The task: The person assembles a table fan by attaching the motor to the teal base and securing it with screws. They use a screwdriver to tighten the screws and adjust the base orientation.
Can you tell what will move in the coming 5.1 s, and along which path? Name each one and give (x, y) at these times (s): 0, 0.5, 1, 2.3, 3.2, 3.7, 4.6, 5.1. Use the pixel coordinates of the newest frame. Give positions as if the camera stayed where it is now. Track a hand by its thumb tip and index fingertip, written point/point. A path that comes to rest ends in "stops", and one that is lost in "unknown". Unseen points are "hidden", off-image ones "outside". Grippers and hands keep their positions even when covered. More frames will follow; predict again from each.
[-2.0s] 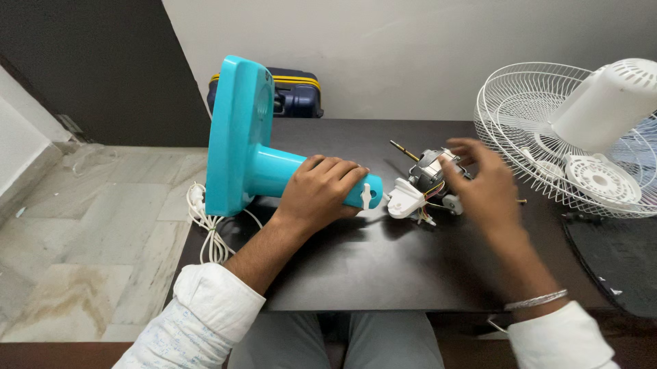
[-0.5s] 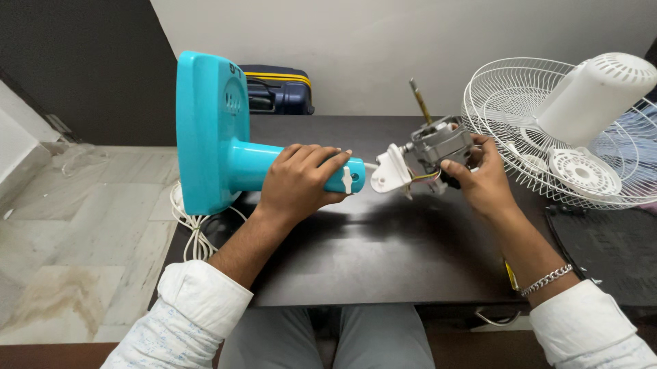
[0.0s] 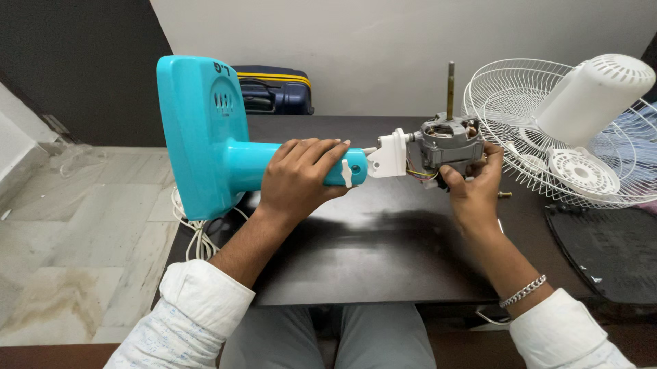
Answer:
fan motor with white bracket: (446, 147) (440, 157) (432, 167) (420, 173) stops
left hand: (348, 179)/(346, 142) (345, 179)/(346, 141) (346, 187)/(346, 146) (342, 192)/(344, 158) stops
right hand: (444, 169)/(476, 146) (434, 179)/(474, 146) (419, 192)/(455, 149) (414, 187)/(440, 149) (420, 191)/(443, 146) (471, 166)/(458, 153) (514, 195)/(513, 184) (504, 190)/(506, 187)

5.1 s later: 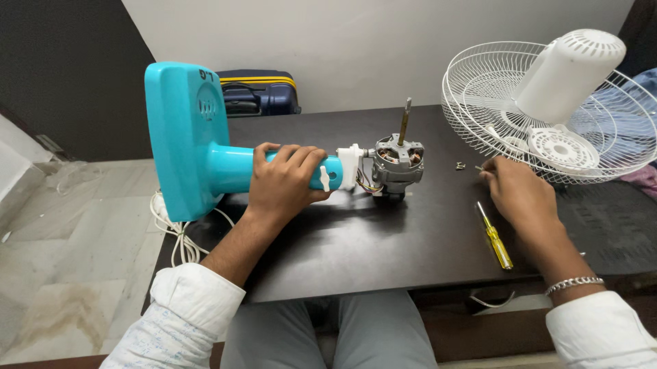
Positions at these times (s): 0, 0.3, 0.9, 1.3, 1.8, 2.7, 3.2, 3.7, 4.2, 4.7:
long metal bolt: (480, 169) (454, 163) (341, 218) (328, 224) (340, 214) (339, 213) (334, 221) stops
right hand: (485, 173)/(488, 169) (460, 169)/(459, 160) (346, 224)/(349, 231) (338, 220)/(344, 228) (337, 222)/(351, 223) (347, 218)/(352, 223) (342, 225)/(351, 227) (337, 230)/(354, 230) (336, 226)/(353, 227) (338, 221)/(353, 226)

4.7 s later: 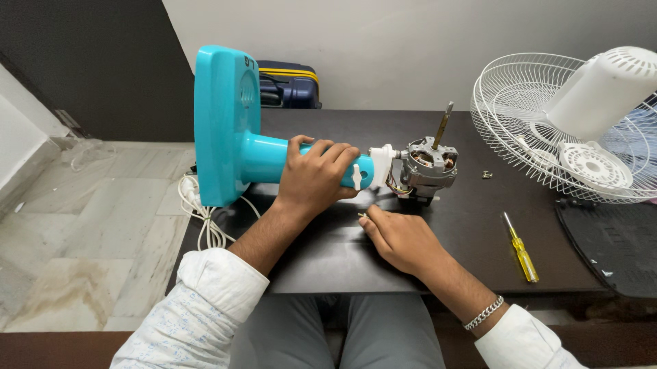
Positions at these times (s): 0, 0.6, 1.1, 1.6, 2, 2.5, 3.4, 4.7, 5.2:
long metal bolt: (362, 215) (363, 219) (368, 211) (368, 232) (362, 226) (373, 209) (364, 223) (360, 209) (362, 212)
right hand: (363, 220)/(377, 226) (362, 226)/(377, 228) (364, 221)/(378, 221) (366, 224)/(367, 219) (368, 230)/(369, 222) (376, 214)/(384, 216) (366, 232)/(380, 231) (359, 217)/(373, 214) (364, 219)/(373, 218)

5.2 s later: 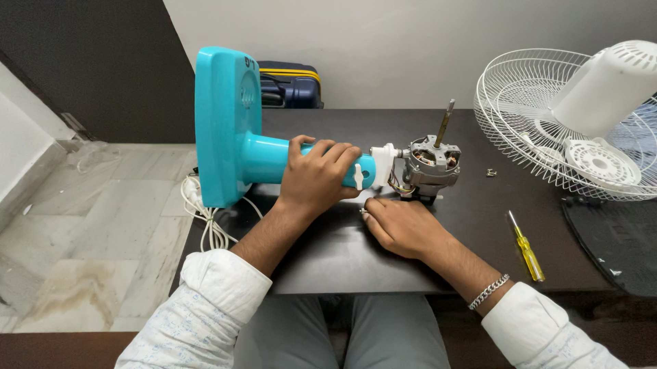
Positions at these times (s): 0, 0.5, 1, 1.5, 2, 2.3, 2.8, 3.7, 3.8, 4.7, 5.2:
long metal bolt: (363, 211) (366, 211) (368, 210) (368, 207) (370, 208) (369, 206) (368, 207) (368, 210) (368, 208) (370, 210) (365, 198)
small metal nut: hidden hidden hidden hidden hidden hidden hidden (364, 211) (364, 209) (353, 199) (353, 199)
right hand: (366, 218)/(375, 217) (366, 216)/(376, 216) (365, 221)/(379, 215) (367, 212)/(378, 212) (369, 216)/(377, 212) (368, 212)/(377, 211) (369, 211)/(377, 211) (365, 220)/(380, 216) (366, 215)/(381, 216) (367, 217)/(378, 213) (371, 211)/(368, 199)

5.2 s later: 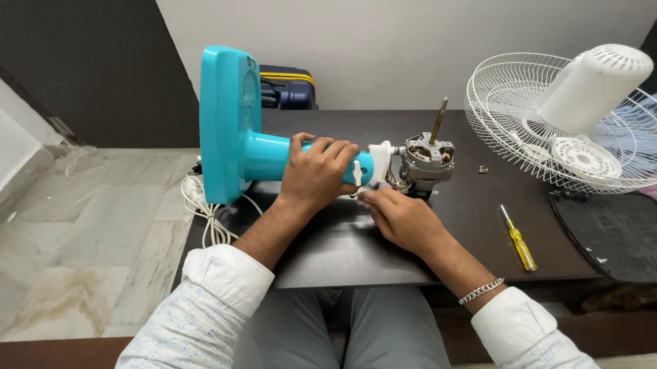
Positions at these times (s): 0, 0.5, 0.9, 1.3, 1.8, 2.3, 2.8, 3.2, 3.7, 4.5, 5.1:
long metal bolt: (361, 196) (369, 184) (364, 173) (363, 171) (363, 172) (363, 169) hidden hidden hidden hidden hidden
small metal nut: (352, 196) (352, 196) (352, 196) (352, 196) (352, 196) (352, 196) (352, 196) (352, 196) (352, 196) (351, 205) (355, 213)
left hand: (357, 186)/(353, 152) (350, 181)/(351, 152) (352, 182)/(352, 151) (354, 182)/(353, 150) (354, 181)/(353, 151) (352, 183)/(354, 146) (358, 177)/(358, 163) (357, 179)/(359, 165) (352, 173)/(359, 165) (352, 168)/(353, 166) (351, 169)/(351, 169)
right hand: (368, 208)/(364, 197) (373, 195)/(375, 184) (367, 182)/(374, 174) (361, 185)/(366, 169) (362, 185)/(368, 177) (373, 193)/(399, 149) (397, 201)/(441, 134) (396, 196)/(438, 140) (396, 193)/(435, 156) (354, 208)/(354, 201) (357, 213)/(360, 207)

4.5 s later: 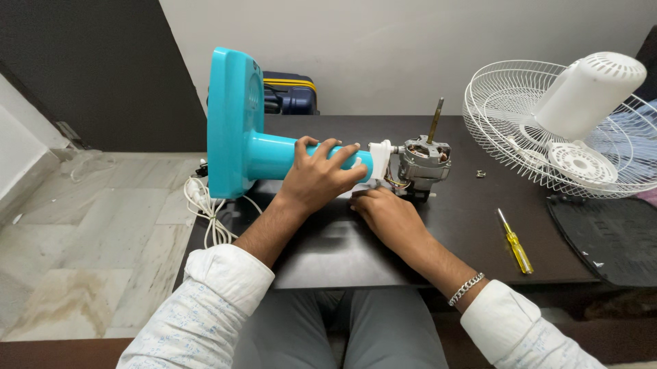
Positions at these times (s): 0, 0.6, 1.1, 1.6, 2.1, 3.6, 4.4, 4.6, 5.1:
teal fan base: (254, 142) (253, 140) (254, 140) (253, 140) (252, 141) (249, 150) (233, 156) (236, 161) (248, 165)
fan motor with white bracket: (422, 165) (422, 165) (422, 165) (422, 165) (421, 161) (448, 191) (429, 184) (423, 184) (420, 185)
left hand: (353, 171)/(355, 168) (353, 171)/(352, 172) (352, 168)/(356, 169) (353, 168)/(356, 169) (354, 164)/(357, 165) (368, 188)/(384, 145) (372, 167)/(351, 143) (372, 171)/(349, 171) (374, 173)/(351, 183)
right hand: (355, 209)/(355, 204) (358, 215)/(361, 209) (365, 214)/(366, 200) (411, 189)/(433, 172) (410, 190)/(447, 153) (434, 219)/(474, 175) (448, 190)/(474, 168) (443, 185)/(463, 168) (439, 174)/(449, 172)

